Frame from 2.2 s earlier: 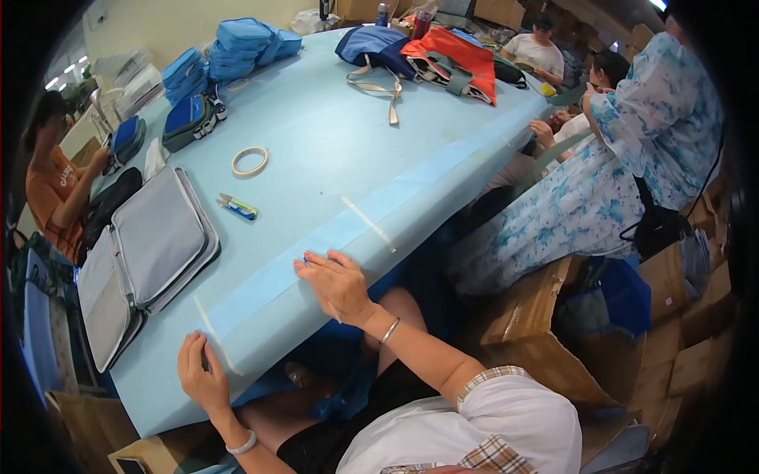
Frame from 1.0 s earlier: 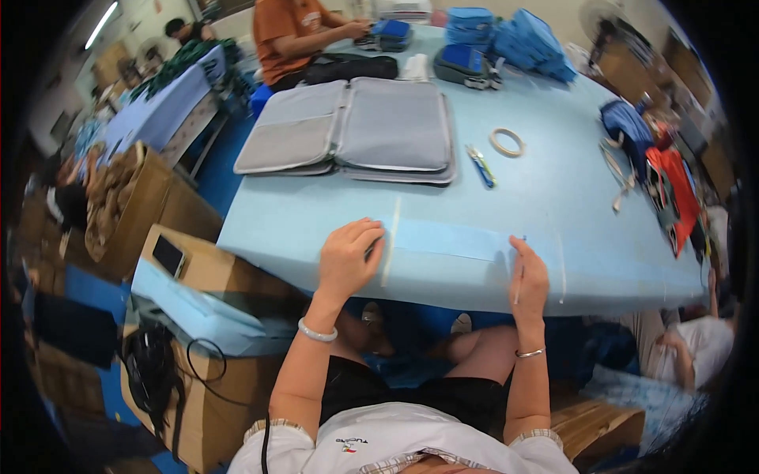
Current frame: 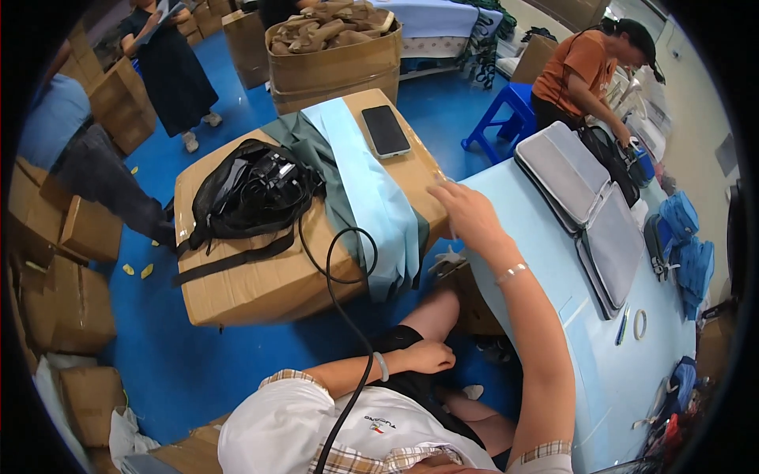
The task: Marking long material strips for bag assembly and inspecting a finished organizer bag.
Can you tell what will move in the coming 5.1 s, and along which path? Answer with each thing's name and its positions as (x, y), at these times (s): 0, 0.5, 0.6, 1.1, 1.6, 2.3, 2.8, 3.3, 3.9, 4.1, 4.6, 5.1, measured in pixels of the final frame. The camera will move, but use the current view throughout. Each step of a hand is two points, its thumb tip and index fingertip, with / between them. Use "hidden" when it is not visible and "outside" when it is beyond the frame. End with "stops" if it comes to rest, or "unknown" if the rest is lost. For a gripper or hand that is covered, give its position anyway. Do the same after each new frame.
green zip organizer bag with gray lining: (587, 211) (587, 211) (587, 211) (587, 211) (577, 198) (587, 225) (543, 287) (543, 293) stops
thin blue marking pen: (444, 180) (404, 174) (404, 179) hidden hidden hidden hidden hidden hidden hidden hidden hidden
left hand: (450, 368)/(448, 366) (450, 368)/(450, 366) (450, 367)/(448, 366) (444, 364)/(445, 362) (512, 386)/(517, 385) (544, 318)/(550, 306) (510, 330)/(510, 325) (508, 343)/(507, 333) (503, 324)/(503, 320) (505, 326)/(502, 329) (501, 318)/(499, 323) (489, 319)/(487, 324)
right hand: (452, 207)/(434, 189) (409, 189)/(398, 175) (412, 193)/(404, 175) (558, 276)/(558, 261) (617, 290)/(615, 299) (632, 324)/(640, 319) (553, 416)/(557, 403) (536, 412)/(538, 421) (543, 418)/(544, 424) (545, 419)/(546, 423) (541, 420)/(542, 425) (542, 422)/(541, 427)

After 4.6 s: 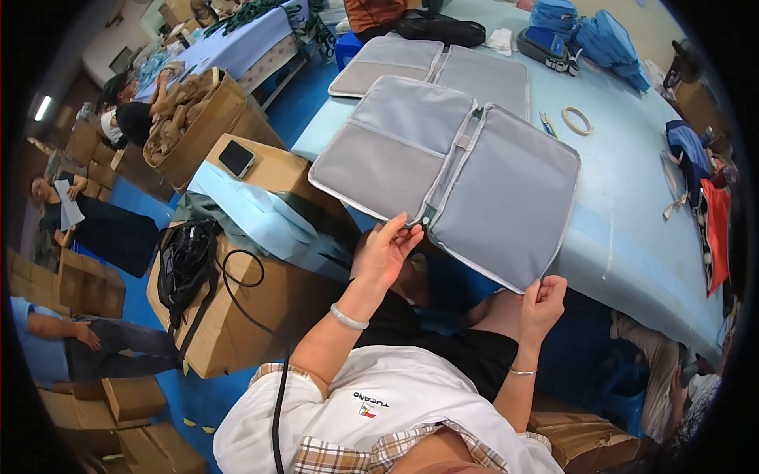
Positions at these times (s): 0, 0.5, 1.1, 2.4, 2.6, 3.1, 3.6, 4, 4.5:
left hand: (399, 217)/(402, 221) (401, 225)/(403, 231) (306, 185)/(320, 184) (319, 197)/(315, 193) (326, 162)/(325, 158) (483, 103)/(475, 100) (491, 93)/(491, 93) (493, 104)/(493, 100) (491, 101)/(484, 94)
right hand: (538, 278)/(542, 282) (542, 280)/(545, 285) (545, 276)/(549, 281) (540, 283)/(548, 278) (540, 283)/(549, 278) (580, 213)/(578, 208) (577, 128)/(573, 143) (582, 137)/(584, 136) (582, 139)/(583, 134)

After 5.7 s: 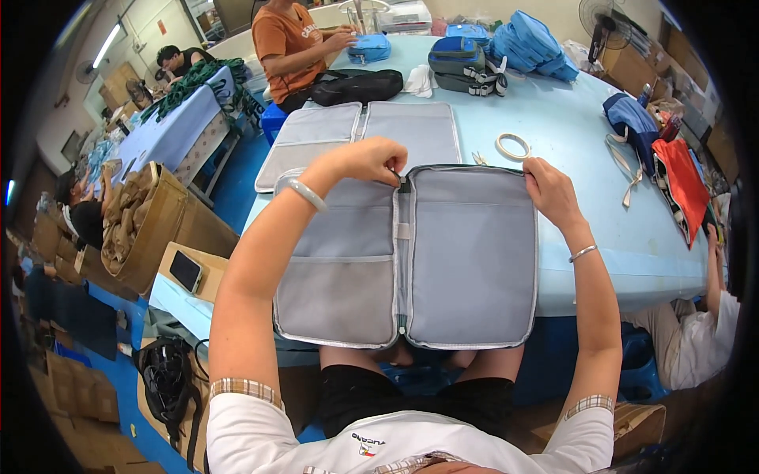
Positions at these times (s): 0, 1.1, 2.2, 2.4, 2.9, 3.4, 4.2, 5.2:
green zip organizer bag with gray lining: (404, 256) (420, 262) (417, 267) (420, 264) (469, 254) (468, 259) (499, 254) (500, 270)
left hand: (396, 188)/(392, 176) (322, 190)/(314, 181) (389, 384)/(402, 357) (336, 334)/(340, 315) (440, 338)/(447, 294) (396, 294)/(387, 279) (484, 306)/(486, 308) (470, 310)/(474, 307)
right hand: (529, 174)/(529, 170) (538, 179)/(540, 177) (558, 209)/(560, 204) (586, 295)/(580, 294) (530, 328)/(518, 318) (525, 326)/(518, 315) (491, 355)/(499, 343) (579, 331)/(575, 342)

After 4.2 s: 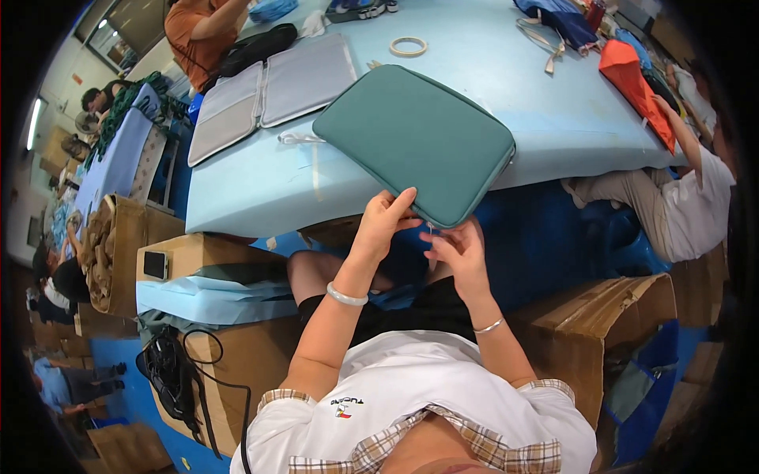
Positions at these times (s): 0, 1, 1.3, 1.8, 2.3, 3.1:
green zip organizer bag with gray lining: (415, 140) (422, 155) (402, 154) (389, 163) (363, 147) (330, 179)
left hand: (410, 188)/(418, 192) (397, 194)/(405, 195) (405, 228)/(408, 211) (401, 228)/(406, 210) (310, 220)/(309, 209) (286, 243)/(302, 222)
right hand: (438, 236)/(444, 223) (528, 193)/(530, 206) (486, 207)/(489, 217) (477, 202)/(486, 212) (461, 179)/(468, 189) (430, 176)/(441, 187)

